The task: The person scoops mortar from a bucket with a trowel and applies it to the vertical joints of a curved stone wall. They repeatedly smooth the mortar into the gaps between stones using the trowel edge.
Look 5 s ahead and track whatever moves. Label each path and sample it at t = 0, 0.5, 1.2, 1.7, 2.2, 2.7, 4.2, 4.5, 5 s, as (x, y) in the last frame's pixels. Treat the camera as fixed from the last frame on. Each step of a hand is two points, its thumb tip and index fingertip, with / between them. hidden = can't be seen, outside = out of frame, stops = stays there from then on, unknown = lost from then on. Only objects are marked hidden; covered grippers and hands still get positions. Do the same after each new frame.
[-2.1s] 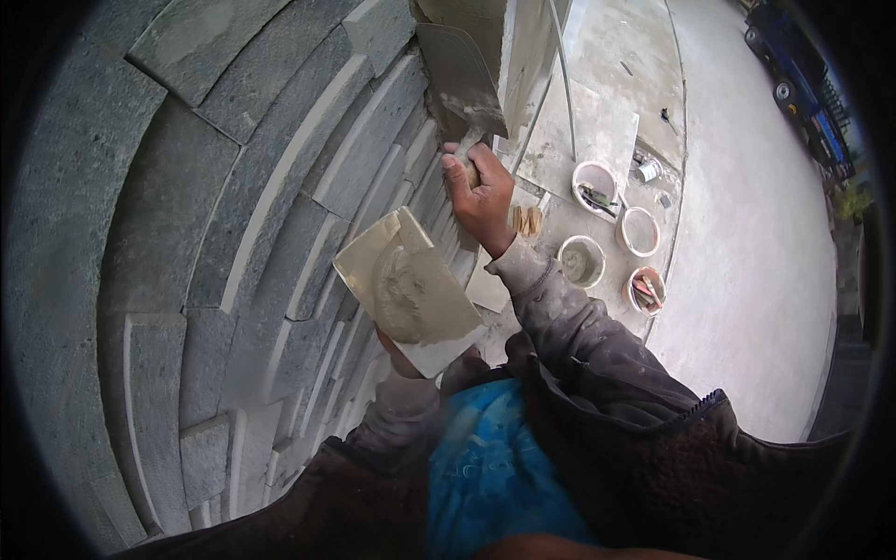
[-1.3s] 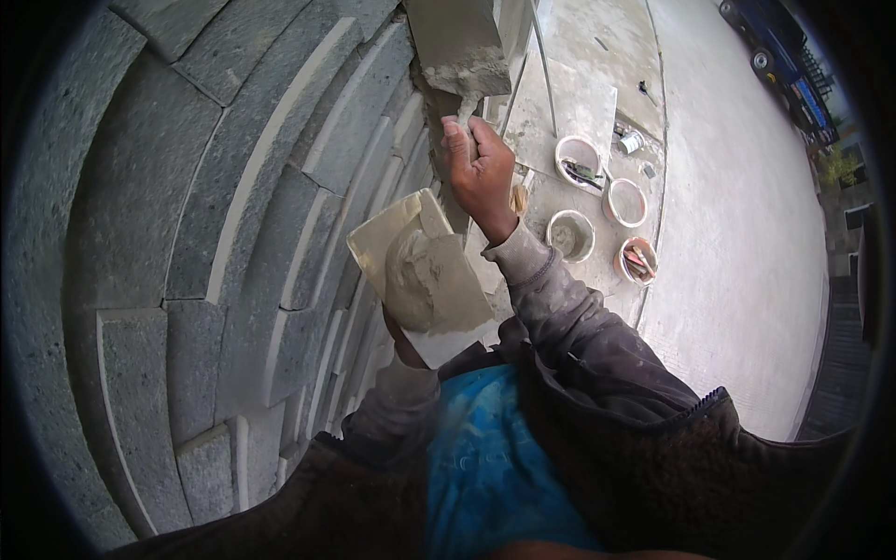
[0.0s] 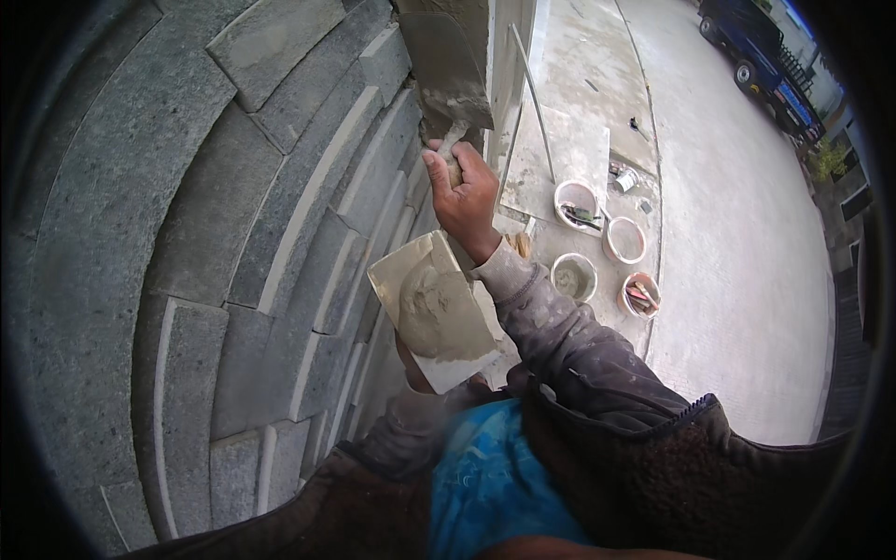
metal masonry trowel: (451, 87) (475, 68) (526, 52) (469, 39) (482, 50) (474, 53) outside outside outside
left hand: (435, 334)/(442, 286) (412, 324)/(446, 286) (411, 339)/(446, 275) (394, 313)/(427, 277) (386, 306)/(433, 269) (396, 308)/(443, 276) (397, 295)/(435, 268) (402, 291)/(443, 265) (399, 284)/(443, 256)
right hand: (429, 156)/(443, 154) (439, 142)/(452, 142) (459, 124)/(473, 125) (462, 112)/(459, 115) (480, 122)/(501, 139) (451, 129)/(463, 126) (469, 8)/(470, 9) outside (592, 26)/(565, 29)

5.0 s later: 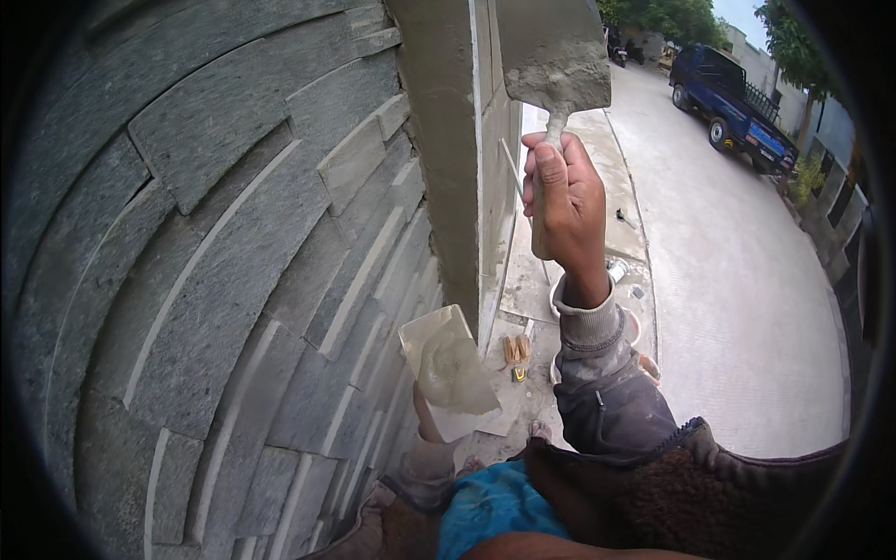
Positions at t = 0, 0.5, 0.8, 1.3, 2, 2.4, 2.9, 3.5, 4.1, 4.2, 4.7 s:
metal masonry trowel: (556, 67) (509, 342) (572, 344) (554, 331) (541, 305) (501, 294) (501, 273) (504, 297) (496, 297) stops
rectangular plastering float with mortar: (449, 371) (475, 353) (464, 339) (469, 324) (502, 366) (476, 380) (473, 380) (472, 382) (478, 377) (477, 378) (466, 383)
left hand: (420, 362)/(457, 339) (462, 338)/(490, 323) (433, 344)/(463, 315) (443, 339)/(470, 304) (482, 375)/(477, 356) (446, 384)/(476, 361) (440, 380)/(472, 360) (461, 384)/(478, 366) (438, 380)/(480, 356) (438, 380)/(480, 354) (424, 388)/(458, 366)
right hand: (556, 150)/(542, 153) (561, 362)/(554, 390) (596, 385)/(599, 387) (589, 353)/(590, 340) (571, 341)/(572, 327) (531, 330)/(537, 321) (527, 307)/(543, 307) (522, 345)/(533, 333) (512, 339)/(521, 331) (509, 340)/(518, 332) (503, 336)/(512, 329)

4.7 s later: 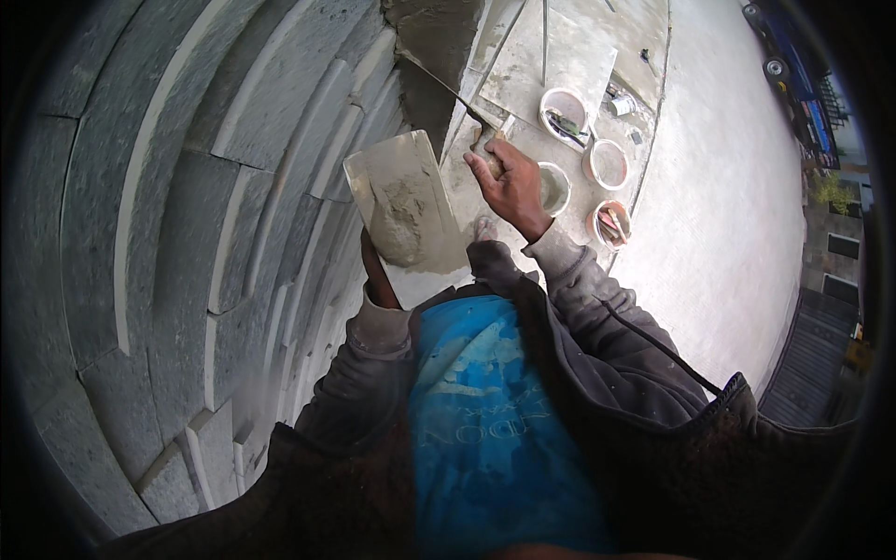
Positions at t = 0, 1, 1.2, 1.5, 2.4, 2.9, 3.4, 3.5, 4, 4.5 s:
metal masonry trowel: (458, 97) (464, 101) (465, 98) (470, 93) (496, 45) (457, 55) (480, 43) (529, 53) (448, 48) (457, 79)
rectangular plastering float with mortar: (406, 216) (407, 217) (409, 217) (415, 218) (416, 216) (396, 244) stops
left hand: (350, 221)/(398, 191) (359, 219)/(401, 189) (362, 218)/(405, 188) (363, 213)/(423, 183) (362, 214)/(425, 184) (350, 246)/(393, 219) stops
right hand: (467, 160)/(482, 150) (483, 166)/(499, 152) (485, 163)/(502, 151) (490, 162)/(507, 149) (511, 133)/(534, 124) (440, 129)/(443, 128) (462, 114)/(471, 114) (471, 124)/(474, 123) (435, 120)/(444, 119) (447, 149)/(462, 149)

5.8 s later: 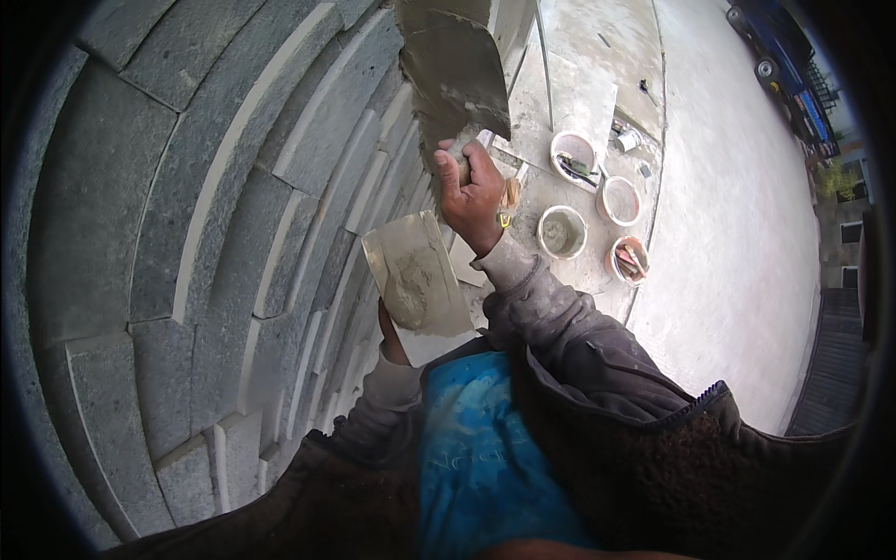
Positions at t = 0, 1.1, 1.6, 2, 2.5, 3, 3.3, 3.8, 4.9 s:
metal masonry trowel: (466, 84) (520, 292) (578, 290) (567, 242) (538, 253) (535, 243) (512, 269) (497, 268) (472, 172)
rectangular plastering float with mortar: (417, 286) (467, 269) (465, 247) (512, 279) (484, 255) (462, 246) (445, 245) (438, 256) (463, 249)
left hand: (374, 283)/(419, 258) (443, 255)/(486, 234) (450, 272)/(464, 224) (498, 268)/(499, 242) (458, 252)/(485, 239) (445, 248)/(458, 236) (438, 258)/(430, 238) (444, 268)/(429, 251) (444, 245)/(460, 231)
right hand: (439, 156)/(449, 154) (580, 303)/(573, 327) (615, 306)/(620, 294) (595, 273)/(600, 258) (571, 272)/(567, 277) (552, 270)/(554, 268) (530, 285)/(532, 278) (523, 277)/(525, 271) (502, 197)/(519, 192)

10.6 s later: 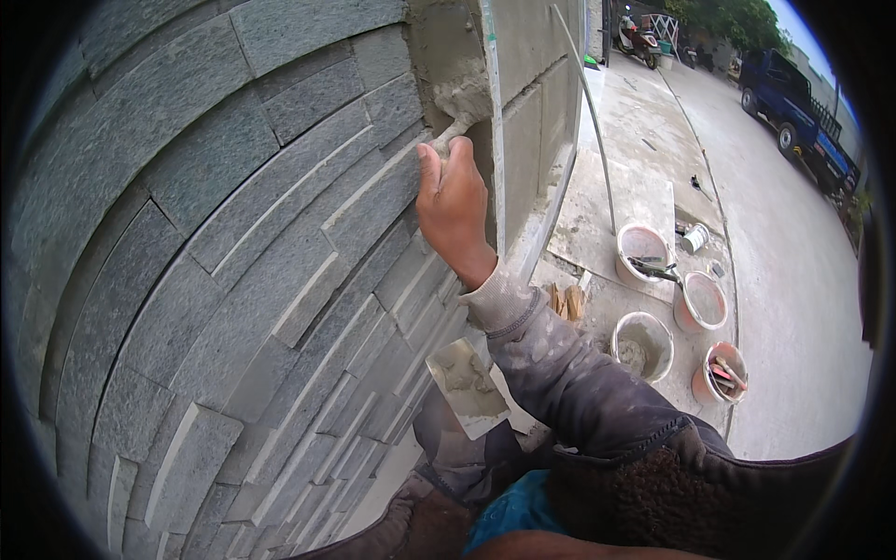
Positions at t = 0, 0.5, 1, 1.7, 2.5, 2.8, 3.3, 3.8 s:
metal masonry trowel: (459, 77) (524, 61) (523, 343) (525, 315) (560, 327) (556, 233) (500, 89) (502, 122)
rectangular plastering float with mortar: hidden hidden hidden (506, 366) (478, 342) (487, 360) (495, 371) (480, 374)
right hand: (421, 148)/(442, 150) (480, 139)/(484, 157) (590, 360)/(582, 388) (562, 361)/(566, 348) (596, 363)/(603, 351) (579, 310)/(593, 291) (557, 116)/(580, 130) (494, 212)/(502, 216)

